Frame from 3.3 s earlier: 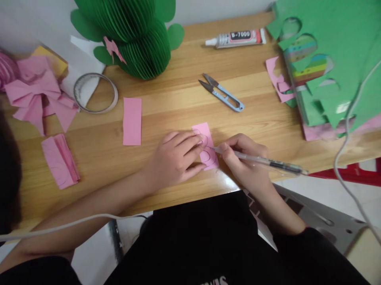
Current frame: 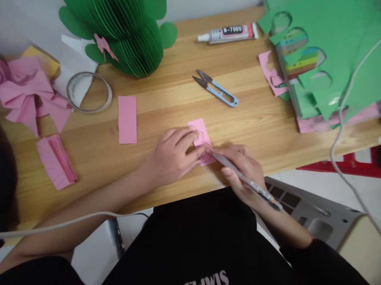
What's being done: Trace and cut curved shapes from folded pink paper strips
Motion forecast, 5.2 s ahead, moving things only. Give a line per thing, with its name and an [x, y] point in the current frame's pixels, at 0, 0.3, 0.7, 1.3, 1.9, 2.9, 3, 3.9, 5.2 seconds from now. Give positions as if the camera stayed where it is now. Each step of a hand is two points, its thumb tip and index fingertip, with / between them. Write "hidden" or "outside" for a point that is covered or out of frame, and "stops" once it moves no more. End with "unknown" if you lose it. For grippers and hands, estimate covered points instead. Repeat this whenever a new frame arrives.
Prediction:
clear ballpoint pen: [245, 180] [249, 178] [263, 173] [257, 172] [248, 174] [248, 174] [248, 174] [255, 172] [262, 169]
right hand: [223, 170]/[213, 153] [223, 165]/[215, 150] [233, 152]/[229, 143] [215, 169]/[215, 167] [209, 170]/[207, 166] [209, 169]/[206, 166] [209, 169]/[206, 166] [214, 166]/[213, 165] [220, 157]/[221, 152]

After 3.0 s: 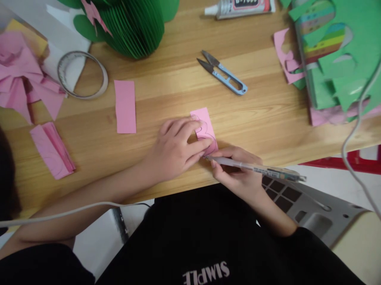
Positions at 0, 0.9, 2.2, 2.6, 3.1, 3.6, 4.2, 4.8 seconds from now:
clear ballpoint pen: [255, 168] [263, 166] [270, 163] [267, 163] [267, 165] [270, 167] stops
right hand: [212, 162]/[210, 159] [217, 159]/[217, 157] [225, 149]/[227, 144] [223, 149]/[224, 144] [223, 150]/[225, 145] stops

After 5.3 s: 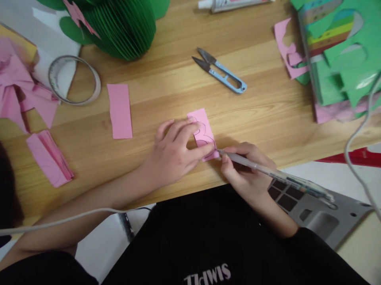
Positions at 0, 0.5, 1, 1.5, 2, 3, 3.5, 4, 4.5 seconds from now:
clear ballpoint pen: [274, 174] [275, 175] [274, 174] [270, 174] [275, 176] [261, 181] [281, 176] [265, 170] [215, 147]
left hand: [203, 152]/[209, 147] [203, 152]/[209, 145] [203, 153]/[209, 147] [202, 152]/[209, 147] [204, 152]/[210, 146] [203, 153]/[207, 147] [203, 152]/[210, 146] [192, 141]/[196, 120] [192, 139]/[189, 116]
right hand: [223, 156]/[224, 155] [222, 159]/[223, 158] [221, 158]/[223, 157] [222, 153]/[223, 150] [222, 158]/[222, 157] [213, 165]/[210, 164] [226, 160]/[229, 157] [238, 149]/[240, 137] [205, 142]/[208, 128]

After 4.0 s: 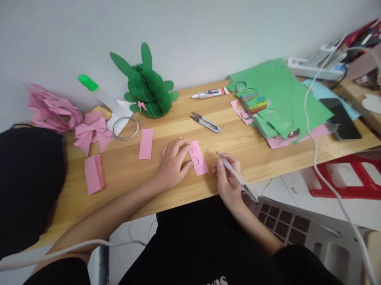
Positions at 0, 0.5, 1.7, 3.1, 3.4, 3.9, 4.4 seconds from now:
clear ballpoint pen: [237, 176] [205, 164] [220, 151] [207, 139] [206, 144] [239, 115] [233, 121]
folded pink paper strip: [198, 158] [198, 158] [198, 158] [198, 158] [198, 158] [209, 131] [203, 134]
pink 3-shaped paper template: [196, 157] [194, 158] [190, 159] hidden hidden [218, 141] [218, 141]
left hand: [190, 160]/[192, 146] [190, 159]/[188, 145] [187, 158]/[188, 159] [195, 167]/[186, 151] [195, 168]/[186, 149] [182, 156]/[184, 145] [185, 156]/[188, 149]
right hand: [218, 162]/[218, 155] [198, 161]/[200, 151] [205, 146]/[209, 140] [195, 137]/[193, 136] [194, 144]/[190, 139] [217, 118]/[224, 105] [211, 120]/[218, 109]

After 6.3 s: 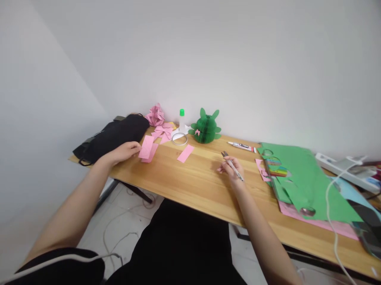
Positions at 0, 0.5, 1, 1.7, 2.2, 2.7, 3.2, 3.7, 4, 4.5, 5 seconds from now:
clear ballpoint pen: [233, 168] [232, 170] [233, 170] [233, 171] [245, 169] [253, 169] [246, 172] [241, 174] [251, 174] [255, 178] [240, 183]
folded pink paper strip: [146, 147] [152, 150] [155, 146] [150, 151] stops
folded pink paper strip: [186, 154] [186, 154] [186, 154] [191, 161] [195, 175] [196, 183] [216, 165] [219, 168] [217, 171] [213, 178] [215, 187]
left hand: [143, 149]/[140, 154] [155, 155]/[148, 155] [154, 154]/[150, 151] [187, 170]/[189, 165] [200, 212]/[202, 196] [181, 185]/[183, 182] [210, 162]/[209, 160] [220, 167]/[217, 175] [208, 171]/[208, 178] [210, 181]/[202, 192] [210, 195]/[216, 182]
right hand: [221, 162]/[225, 159] [219, 163]/[223, 161] [220, 163]/[223, 161] [220, 162]/[223, 161] [233, 158]/[234, 159] [244, 160]/[246, 158] [229, 159]/[229, 163] [224, 165]/[223, 169] [229, 167]/[229, 170] [243, 168]/[247, 168] [231, 178]/[238, 176]

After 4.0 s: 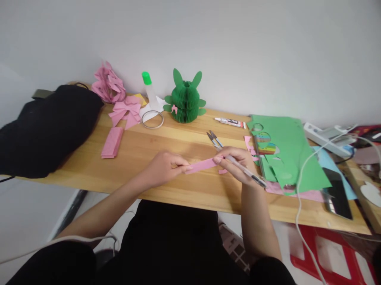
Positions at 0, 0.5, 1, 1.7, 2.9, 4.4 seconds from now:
clear ballpoint pen: [243, 168] [245, 164] [228, 170] [213, 167] [205, 172] [206, 173]
pink 3-shaped paper template: [223, 171] [223, 171] [215, 169] [196, 156] [192, 151] [192, 151]
folded pink paper strip: [201, 165] [197, 171] [200, 179] [196, 158] stops
left hand: [189, 166]/[190, 173] [194, 173]/[185, 186] [195, 186]/[201, 171] [192, 159]/[191, 146] [188, 160]/[191, 163] [188, 159]/[190, 164]
right hand: [215, 160]/[216, 163] [232, 154]/[236, 152] [218, 165]/[225, 162] [201, 159]/[209, 154] [201, 164]/[200, 160] [201, 165]/[201, 159]

